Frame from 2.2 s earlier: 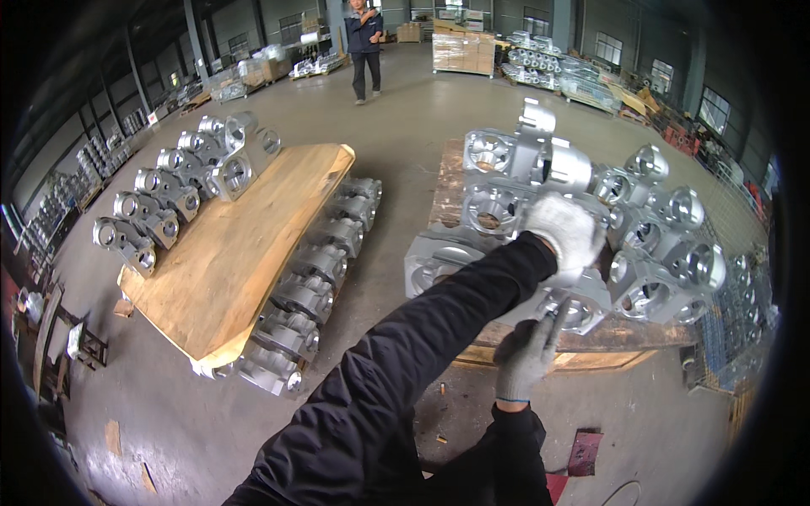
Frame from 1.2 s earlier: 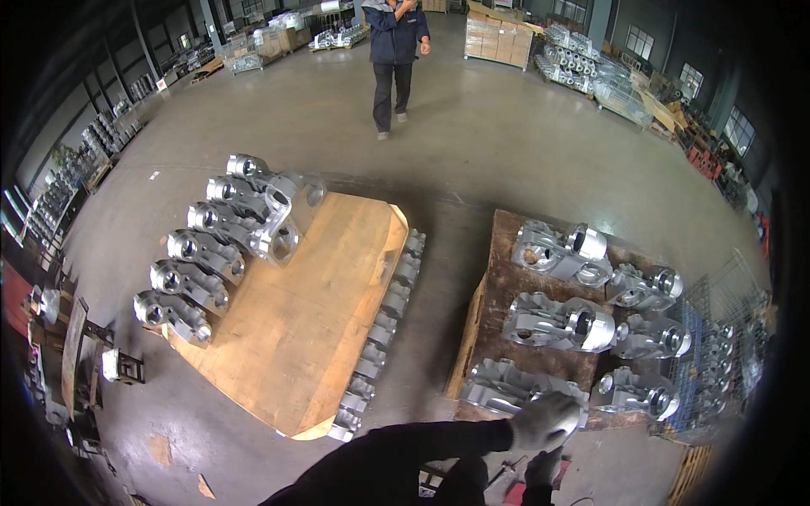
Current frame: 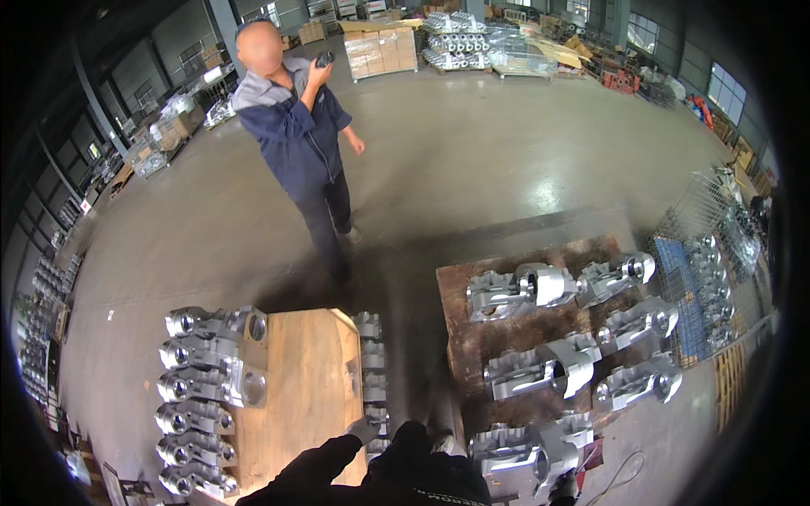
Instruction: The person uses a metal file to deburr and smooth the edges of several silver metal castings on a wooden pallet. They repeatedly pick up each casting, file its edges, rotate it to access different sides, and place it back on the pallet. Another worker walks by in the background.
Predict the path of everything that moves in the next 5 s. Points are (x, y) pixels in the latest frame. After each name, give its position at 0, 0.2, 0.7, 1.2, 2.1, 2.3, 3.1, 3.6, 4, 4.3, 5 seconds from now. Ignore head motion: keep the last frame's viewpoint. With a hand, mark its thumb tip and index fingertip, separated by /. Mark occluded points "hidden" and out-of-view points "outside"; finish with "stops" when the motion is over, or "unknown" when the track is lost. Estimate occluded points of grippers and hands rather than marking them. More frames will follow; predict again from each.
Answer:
left hand: (382, 424)/(372, 419) (379, 413)/(369, 408) (382, 416)/(372, 411) (378, 420)/(368, 418) (380, 418)/(370, 411) (381, 418)/(372, 413) (382, 418)/(372, 413) (383, 422)/(373, 416) (387, 424)/(379, 418) (454, 427)/(459, 415) (551, 471)/(566, 439)
right hand: (577, 464)/(566, 477) (575, 466)/(564, 479) (573, 466)/(562, 476) (573, 460)/(563, 472) (574, 458)/(565, 470) (575, 458)/(566, 471) (572, 467)/(561, 476) (570, 465)/(561, 472) (566, 467)/(560, 471) (561, 469)/(554, 474) (560, 466)/(553, 464)

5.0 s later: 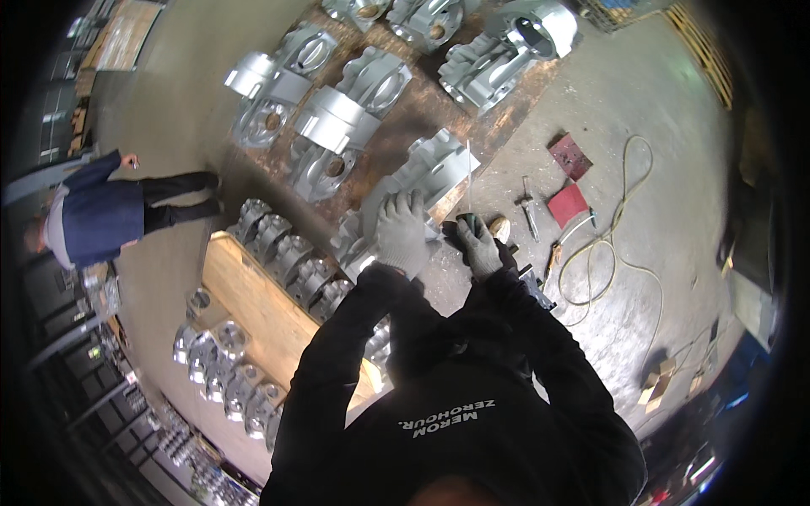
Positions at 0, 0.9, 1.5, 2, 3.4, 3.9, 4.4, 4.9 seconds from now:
metal file with dark handle: (470, 196) (463, 171) (480, 204) (465, 207) (478, 205) stops
left hand: (437, 240)/(415, 190) (453, 173)/(445, 152) (411, 142)/(397, 126) (435, 135)/(421, 126) (434, 111)/(413, 96) (429, 113)/(407, 99) (436, 113)/(415, 99) (437, 117)/(415, 103)
right hand: (461, 221)/(455, 220) (464, 186)/(455, 175) (478, 214)/(471, 209) (459, 212)/(453, 206) (473, 210)/(464, 204) (467, 212)/(458, 204) (469, 213)/(465, 212) (468, 214)/(463, 211)

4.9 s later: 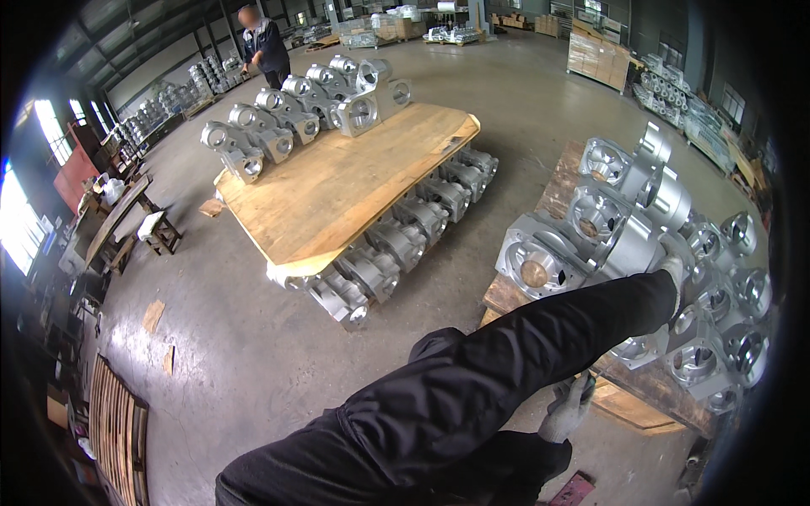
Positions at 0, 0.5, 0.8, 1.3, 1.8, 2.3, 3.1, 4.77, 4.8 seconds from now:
metal file with dark handle: (590, 382) (589, 383) (591, 381) (595, 383) (599, 383) (615, 386) (619, 377) (711, 299) (714, 284)
left hand: (669, 309)/(673, 287) (666, 304)/(669, 282) (663, 301)/(666, 278) (666, 308)/(670, 285) (653, 300)/(661, 275) (541, 94)/(493, 50) (653, 265)/(652, 239) (548, 236)/(548, 208) (518, 236)/(516, 210)
right hand: (584, 376)/(578, 372) (587, 374)/(578, 373) (587, 374)/(583, 367) (591, 377)/(591, 368) (592, 377)/(588, 370) (597, 389)/(594, 381) (591, 390)/(596, 380) (666, 322)/(695, 304) (673, 311)/(700, 292)

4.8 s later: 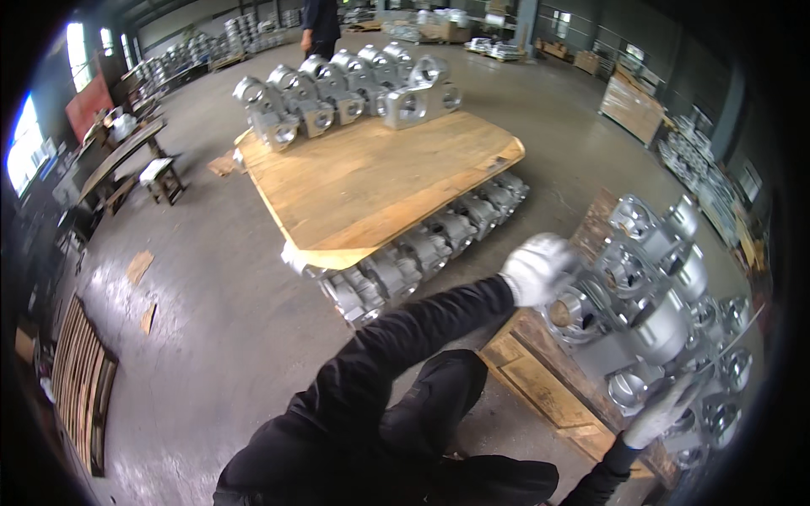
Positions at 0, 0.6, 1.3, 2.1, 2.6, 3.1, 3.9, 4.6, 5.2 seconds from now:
metal file with dark handle: (716, 358) (640, 296) (521, 226) (539, 345) (539, 341) (533, 343) (544, 306) (536, 340) (535, 347)
left hand: (566, 279)/(568, 253) (373, 247)/(358, 229) (370, 249)/(357, 230) (363, 245)/(355, 227) (363, 245)/(354, 227) (361, 245)/(353, 228) (363, 247)/(353, 229) stops
right hand: (680, 373)/(704, 362) (616, 188)/(643, 163) (521, 268)/(537, 239) (514, 397)/(535, 370) (516, 390)/(542, 365) (511, 386)/(535, 363) (529, 350)/(554, 324) (521, 377)/(539, 355) (520, 382)/(540, 359)

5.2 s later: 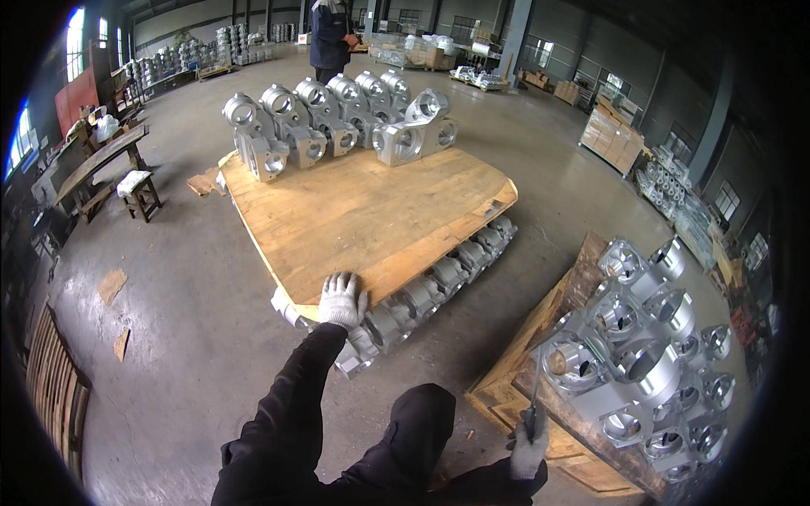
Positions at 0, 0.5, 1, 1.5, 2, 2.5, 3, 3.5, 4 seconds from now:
right hand: (521, 428)/(539, 406) (516, 429)/(534, 405) (516, 429)/(534, 408) (515, 433)/(533, 411) (514, 435)/(532, 414) (509, 435)/(528, 414) stops

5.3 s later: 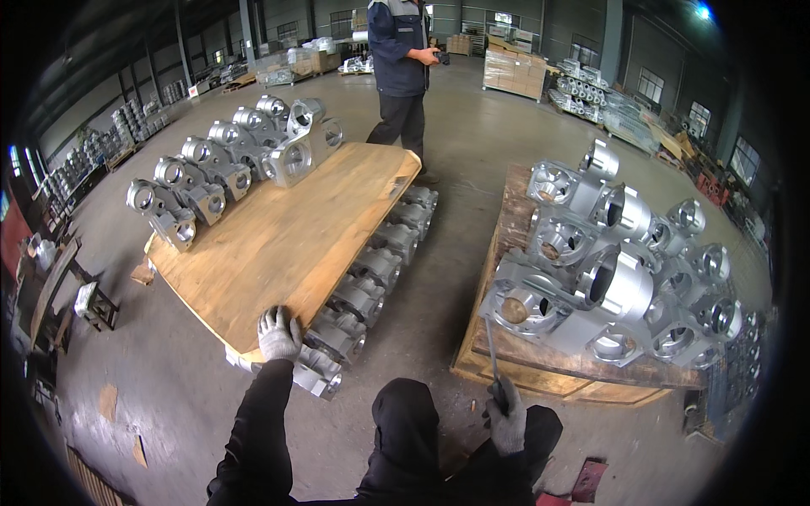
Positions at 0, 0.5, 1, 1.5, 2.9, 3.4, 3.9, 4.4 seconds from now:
metal file with dark handle: (494, 363) (517, 370) (542, 395) (560, 408) (598, 349) (615, 329) (606, 346) (603, 343)
left hand: (293, 321)/(280, 308) (290, 317)/(276, 304) (368, 299)/(360, 281) (614, 332)/(653, 283) (636, 265)/(631, 251) (636, 267)/(626, 261) (638, 270)/(633, 259) (636, 269)/(633, 262)
right hand: (489, 405)/(501, 379) (506, 415)/(523, 387) (529, 436)/(545, 411) (550, 448)/(565, 426) (603, 361)/(590, 343) (609, 346)/(608, 333) (612, 345)/(606, 331) (614, 339)/(604, 324)

